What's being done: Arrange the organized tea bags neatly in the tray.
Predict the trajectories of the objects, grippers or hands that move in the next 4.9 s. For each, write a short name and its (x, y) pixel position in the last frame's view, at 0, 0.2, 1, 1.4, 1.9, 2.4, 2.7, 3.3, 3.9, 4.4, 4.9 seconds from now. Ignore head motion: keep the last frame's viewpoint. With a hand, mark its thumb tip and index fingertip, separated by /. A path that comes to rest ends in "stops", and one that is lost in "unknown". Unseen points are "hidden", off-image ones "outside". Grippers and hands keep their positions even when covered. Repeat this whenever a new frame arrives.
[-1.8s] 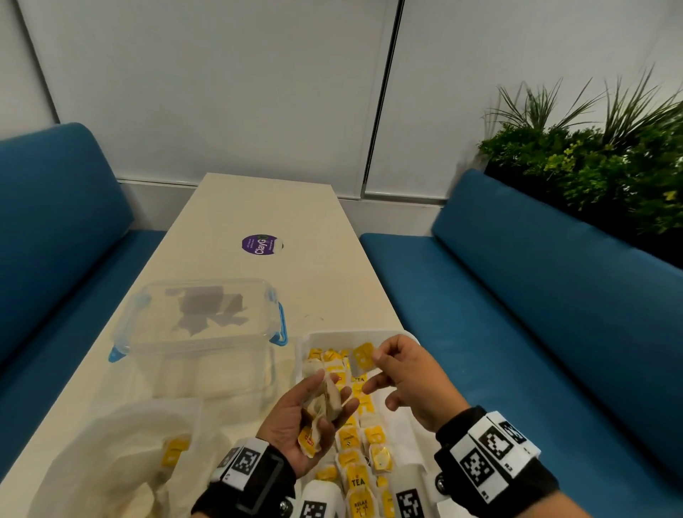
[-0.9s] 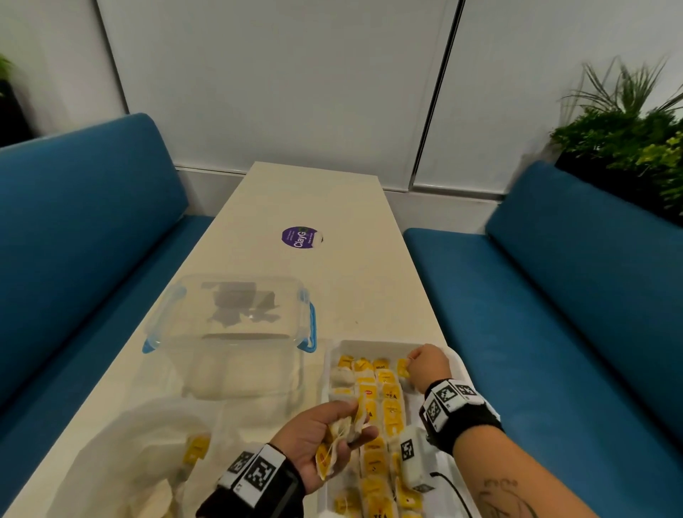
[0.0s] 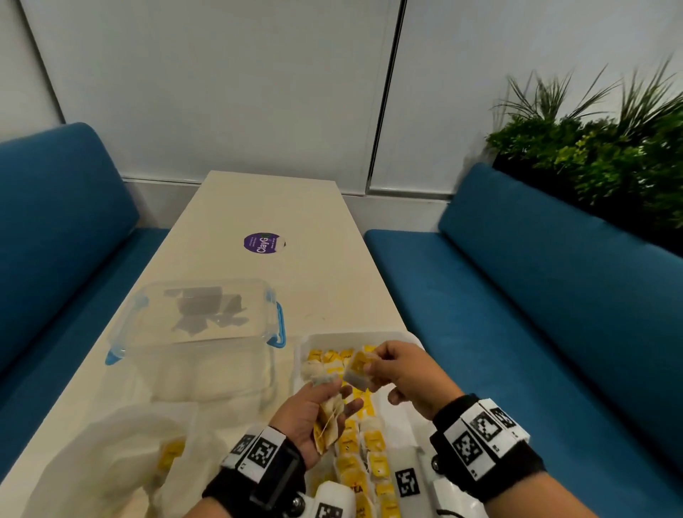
first bunch of tea bags: (328, 421) (323, 422) (322, 422) (333, 420) (326, 428) (311, 431) (315, 431) (317, 416) (331, 403) (326, 416) (322, 412)
yellow-tagged tea bag: (359, 368) (376, 346) (373, 368) stops
yellow-tagged tea bag: hidden hidden hidden (352, 377) (338, 399) (378, 369) (392, 383) hidden hidden hidden hidden
yellow-tagged tea bag: hidden hidden hidden hidden hidden hidden hidden hidden (337, 379) (343, 394) (353, 382)
left hand: (342, 382)/(346, 383) (335, 380)/(344, 392) (333, 380)/(344, 387) (349, 383)/(354, 394) (344, 417)/(346, 404) (328, 396)/(330, 400) (332, 401)/(336, 402) (303, 362)/(333, 383) (331, 383)/(341, 392) (337, 391)/(333, 395) (334, 413)/(337, 394)
right hand: (366, 367)/(373, 366) (382, 342)/(385, 346) (361, 347)/(371, 352) (345, 372)/(361, 377) (338, 396)/(327, 371) (380, 354)/(381, 359) (394, 370)/(394, 374) (321, 375)/(328, 373) (345, 377)/(345, 365) (328, 395)/(325, 382) (353, 364)/(359, 366)

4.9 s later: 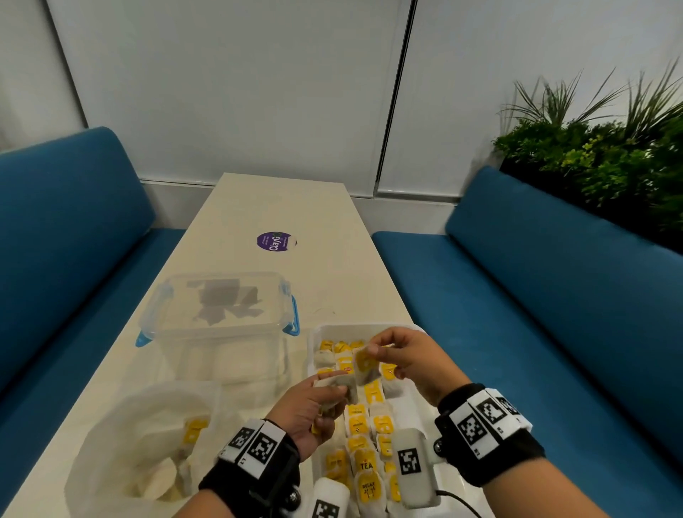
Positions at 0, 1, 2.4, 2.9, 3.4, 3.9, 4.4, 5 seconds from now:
first bunch of tea bags: (335, 393) (352, 392) hidden hidden hidden hidden hidden hidden
yellow-tagged tea bag: (365, 364) (392, 385) hidden hidden hidden hidden hidden hidden
yellow-tagged tea bag: hidden (367, 394) (395, 376) (378, 402) (400, 401) (397, 398) stops
plain-faced tea bag: hidden hidden (342, 388) (341, 380) (354, 399) (349, 394) (391, 376) (402, 424)
left hand: (346, 394)/(349, 377) (359, 394)/(353, 387) (352, 420)/(361, 380) (363, 397)/(360, 367) (352, 387)/(367, 377) (347, 367)/(360, 362) (375, 380)/(381, 380) (330, 431)/(343, 409)
right hand: (365, 348)/(370, 350) (383, 360)/(396, 360) (396, 357)/(399, 358) (375, 394)/(381, 388) (412, 397)/(410, 404) (364, 395)/(372, 377) (392, 362)/(389, 366) (408, 415)/(408, 414)

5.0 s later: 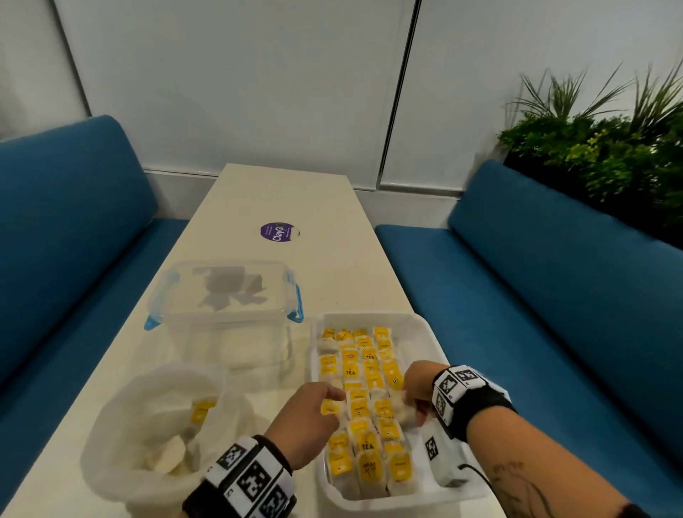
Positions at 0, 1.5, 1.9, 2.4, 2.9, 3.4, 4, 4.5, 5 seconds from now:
second bunch of tea bags: hidden hidden hidden (161, 414) (193, 361) (279, 289) (348, 341) (356, 348) (357, 365)
yellow-tagged tea bag: hidden hidden hidden hidden hidden hidden hidden (369, 337) (376, 353)
left hand: (334, 413)/(346, 392) (119, 416)/(165, 371) (139, 418)/(167, 376) (134, 437)/(163, 387) (177, 423)/(170, 344) (236, 327)/(288, 318) (342, 314)/(363, 324) (361, 315)/(371, 325) (353, 332)/(368, 343)
right hand: (409, 401)/(409, 400) (191, 431)/(193, 407) (169, 446)/(153, 428) (163, 422)/(159, 406) (194, 354)/(191, 335) (279, 277)/(284, 260) (338, 349)/(339, 307) (368, 349)/(379, 326) (373, 351)/(383, 347)

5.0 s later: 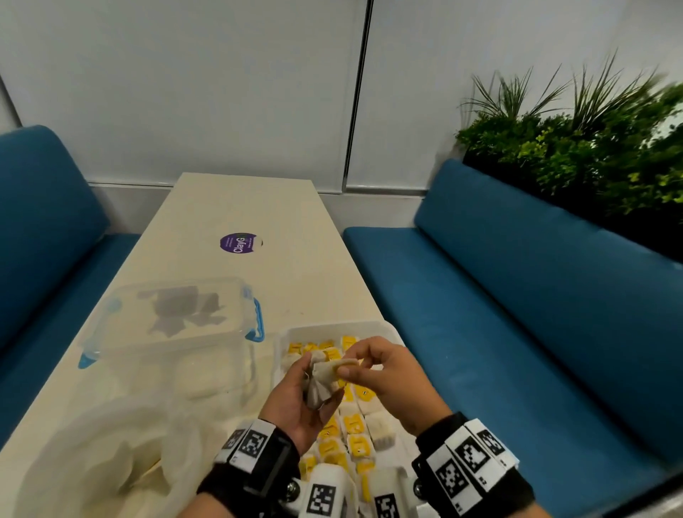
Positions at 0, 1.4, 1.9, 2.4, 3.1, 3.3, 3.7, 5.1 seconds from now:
second bunch of tea bags: (320, 383) (306, 434) (309, 428) (337, 417) (322, 411) (324, 406) stops
yellow-tagged tea bag: (337, 371) (387, 439) stops
yellow-tagged tea bag: hidden hidden hidden hidden (327, 427) (326, 427) (326, 419) (356, 372)
left hand: (315, 349)/(331, 359) (313, 398)/(320, 408) (315, 389)/(327, 405) (326, 376)/(348, 392) (318, 376)/(340, 385) (317, 375)/(341, 384) (311, 373)/(335, 378) (317, 373)/(330, 386)
right hand: (334, 369)/(344, 364) (395, 444)/(393, 420) (361, 386)/(359, 386) (354, 406)/(363, 404) (332, 421)/(343, 418) (332, 414)/(338, 410) (321, 427)/(339, 405) (360, 369)/(366, 363)

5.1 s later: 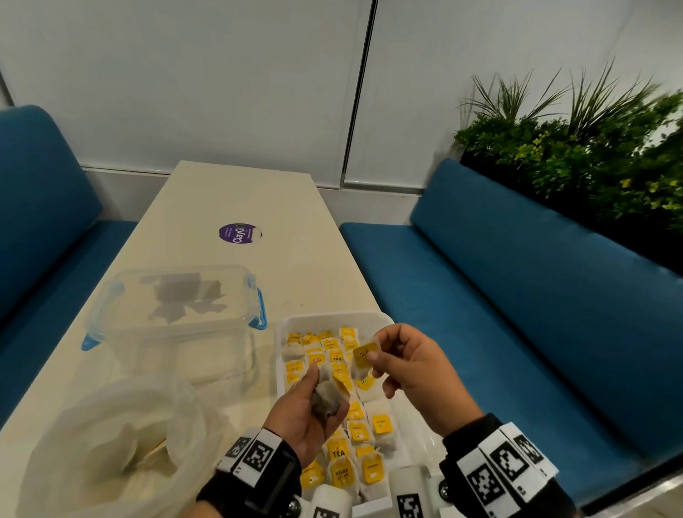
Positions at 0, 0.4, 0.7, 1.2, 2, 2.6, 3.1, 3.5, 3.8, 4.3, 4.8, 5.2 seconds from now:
second bunch of tea bags: (328, 392) (320, 388) (323, 391) (337, 407) (327, 402) (331, 415) (341, 391) (328, 373) (323, 365) (329, 375) (319, 380) (318, 382)
yellow-tagged tea bag: (364, 358) (391, 387) (406, 454) (389, 443) stops
yellow-tagged tea bag: hidden hidden hidden hidden (373, 393) (395, 468) hidden hidden hidden hidden hidden hidden
yellow-tagged tea bag: hidden hidden hidden hidden hidden hidden hidden (338, 358) (337, 354) (372, 306) (369, 350) (364, 338)
left hand: (320, 361)/(333, 373) (312, 356)/(326, 368) (316, 358)/(330, 371) (351, 382)/(345, 387) (323, 368)/(335, 381) (332, 377)/(345, 393) (336, 357)/(354, 376) (328, 340)/(345, 343) (324, 337)/(335, 338) (330, 362)/(333, 354) (321, 373)/(327, 359) (321, 376)/(329, 362)
right hand: (365, 356)/(371, 350) (400, 370)/(398, 374) (412, 427)/(401, 435) (399, 408)/(380, 385) (371, 392)/(384, 394) (399, 452)/(397, 443) (363, 351)/(363, 359) (336, 354)/(344, 363) (335, 356)/(350, 354) (376, 304)/(375, 303) (373, 352)/(368, 340) (373, 325)/(371, 328)

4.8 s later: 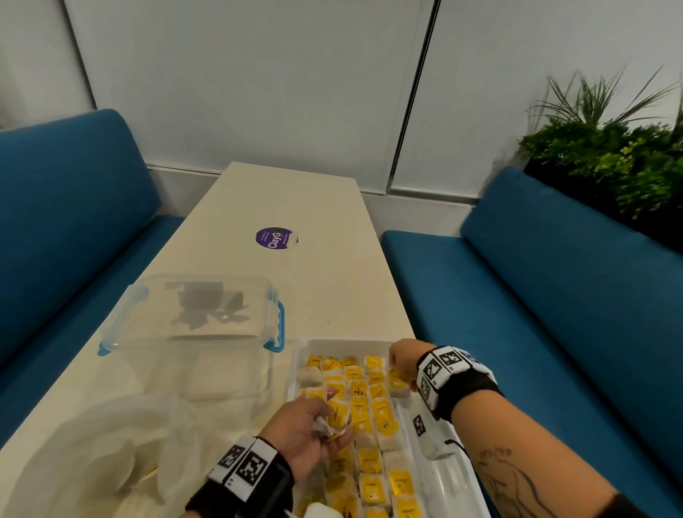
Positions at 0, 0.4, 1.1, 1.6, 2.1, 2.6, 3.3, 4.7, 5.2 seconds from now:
second bunch of tea bags: (332, 421) (331, 423) (342, 403) hidden hidden hidden hidden hidden hidden
yellow-tagged tea bag: (398, 381) (392, 369) stops
yellow-tagged tea bag: (337, 414) (338, 417) (352, 392) (395, 347) (400, 380) stops
yellow-tagged tea bag: hidden hidden hidden (339, 424) (332, 412) (352, 397) (420, 384) (375, 423) (375, 423)
left hand: (335, 414)/(343, 398) (334, 417)/(347, 401) (350, 386)/(360, 368) (348, 405)/(352, 401) (341, 390)/(335, 401) (349, 388)/(349, 384) (326, 403)/(331, 387) (50, 477)/(105, 418) (61, 477)/(108, 424)
right hand: (402, 385)/(397, 370) (404, 357)/(402, 359) (352, 398)/(368, 399) (405, 336)/(405, 343) (406, 391)/(411, 379) (365, 355)/(373, 364) (420, 363)/(419, 376) (132, 482)/(133, 454) (112, 481)/(100, 463)

